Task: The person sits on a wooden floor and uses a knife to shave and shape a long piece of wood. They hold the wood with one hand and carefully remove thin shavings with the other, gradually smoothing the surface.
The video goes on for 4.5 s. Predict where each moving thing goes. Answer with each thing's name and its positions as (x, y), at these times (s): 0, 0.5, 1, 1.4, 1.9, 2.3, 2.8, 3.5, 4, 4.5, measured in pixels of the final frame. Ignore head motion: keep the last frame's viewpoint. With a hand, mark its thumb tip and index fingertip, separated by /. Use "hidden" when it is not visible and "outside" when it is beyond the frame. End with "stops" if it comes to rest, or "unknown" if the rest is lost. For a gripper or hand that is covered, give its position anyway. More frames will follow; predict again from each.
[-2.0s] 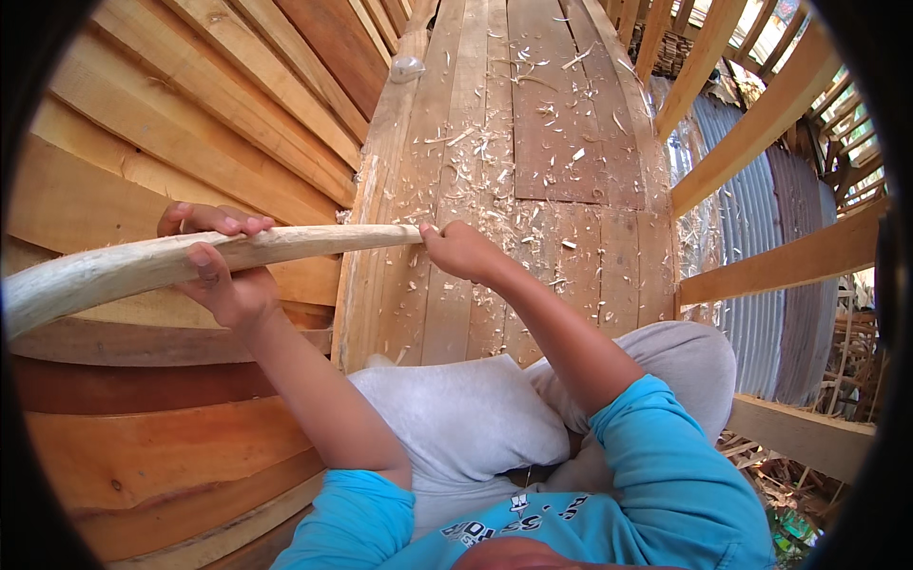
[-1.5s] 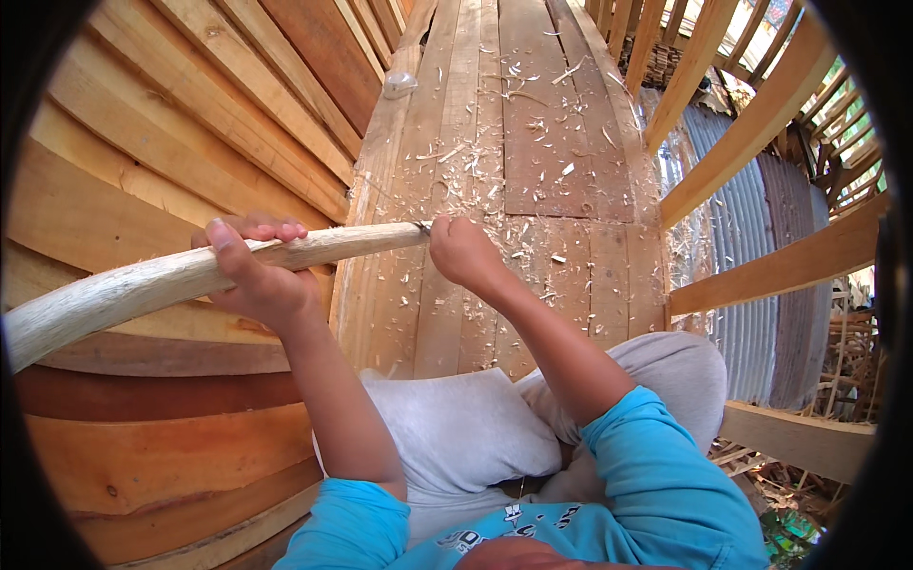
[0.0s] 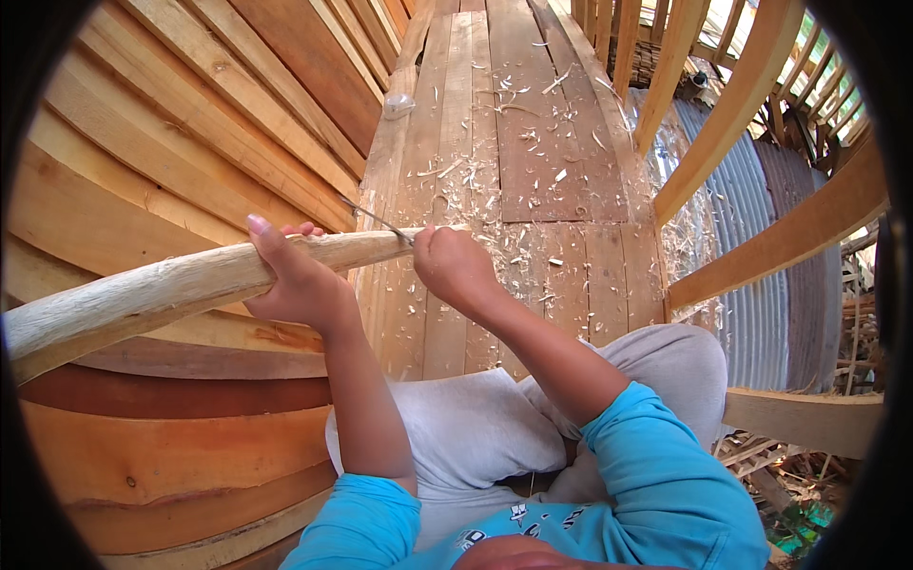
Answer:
long pale wooden stick: (242, 269) (254, 259) (262, 258) (267, 251) (267, 261) (272, 260) (280, 259) (269, 273) stops
thin-bladed knife: (385, 224) (462, 223) (395, 230) (416, 223) (395, 226) (401, 218) (430, 223) (474, 236) (426, 239) (471, 233)
left hand: (255, 213)/(270, 230) (258, 205)/(272, 218) (239, 219)/(258, 236) (244, 212)/(260, 228) (242, 218)/(260, 237) (266, 212)/(267, 230) (260, 225)/(254, 249) (280, 251)/(254, 260) (274, 248)/(252, 259) (277, 240)/(259, 252)
right hand: (438, 227)/(443, 253) (467, 231)/(471, 247) (434, 226)/(443, 255) (442, 226)/(450, 255) (433, 229)/(443, 262) (444, 231)/(449, 250) (455, 238)/(460, 253) (481, 246)/(495, 260) (455, 243)/(465, 261) (482, 249)/(494, 259)

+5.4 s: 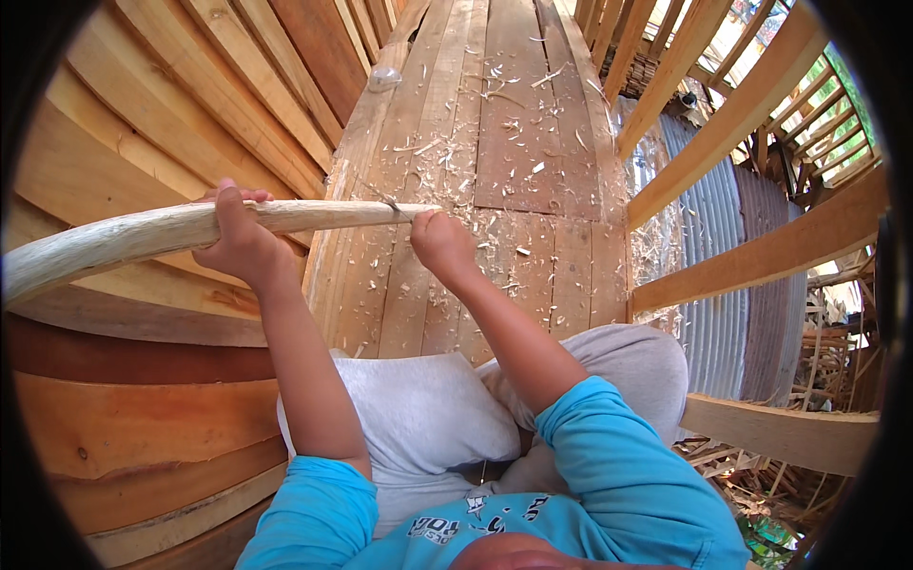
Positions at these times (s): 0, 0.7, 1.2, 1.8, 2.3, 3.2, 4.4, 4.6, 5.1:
long pale wooden stick: (228, 221) (219, 227) (214, 238) (223, 235) (230, 232) (183, 230) (236, 202) (225, 211) (239, 191)
thin-bladed knife: (389, 202) (390, 205) (395, 209) (418, 202) (379, 199) (376, 196) (420, 199) (370, 191) (409, 189)
left hand: (227, 182)/(223, 192) (229, 191)/(225, 201) (224, 190)/(224, 205) (223, 189)/(222, 203) (223, 189)/(213, 199) (244, 197)/(245, 196) (243, 207)/(253, 190) (255, 217)/(264, 191) (232, 189)/(238, 176)
right hand: (426, 211)/(430, 234) (416, 213)/(429, 236) (418, 215)/(432, 234) (432, 217)/(440, 228) (409, 207)/(418, 237) (390, 205)/(406, 240) (433, 205)/(435, 226) (413, 209)/(416, 229) (427, 205)/(423, 229)

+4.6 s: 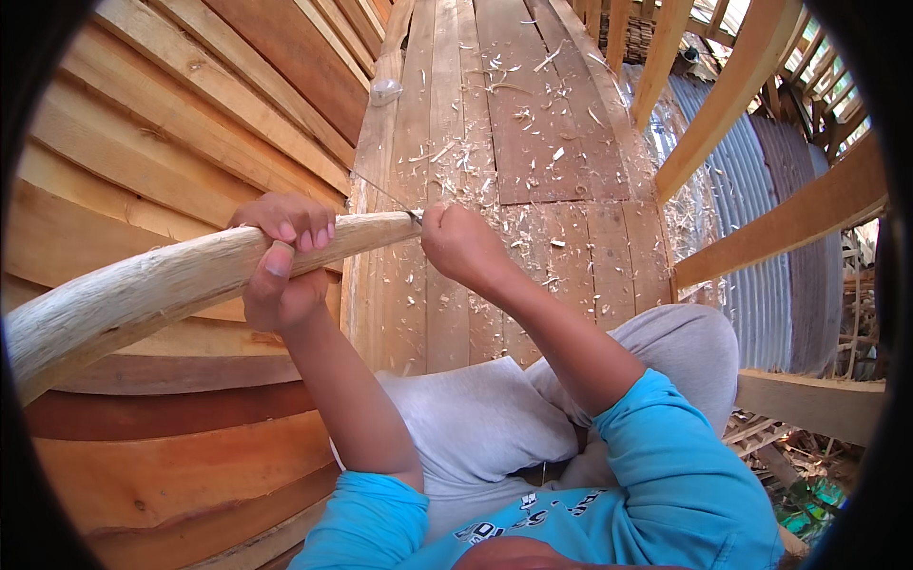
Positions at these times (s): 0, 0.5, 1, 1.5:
long pale wooden stick: (242, 259) (256, 234) (244, 250) (261, 233)
thin-bladed knife: (398, 204) (438, 196) (389, 213) (423, 193)
left hand: (275, 260)/(280, 231) (247, 234)/(252, 218) (234, 244)/(238, 231) (268, 221)/(266, 211)

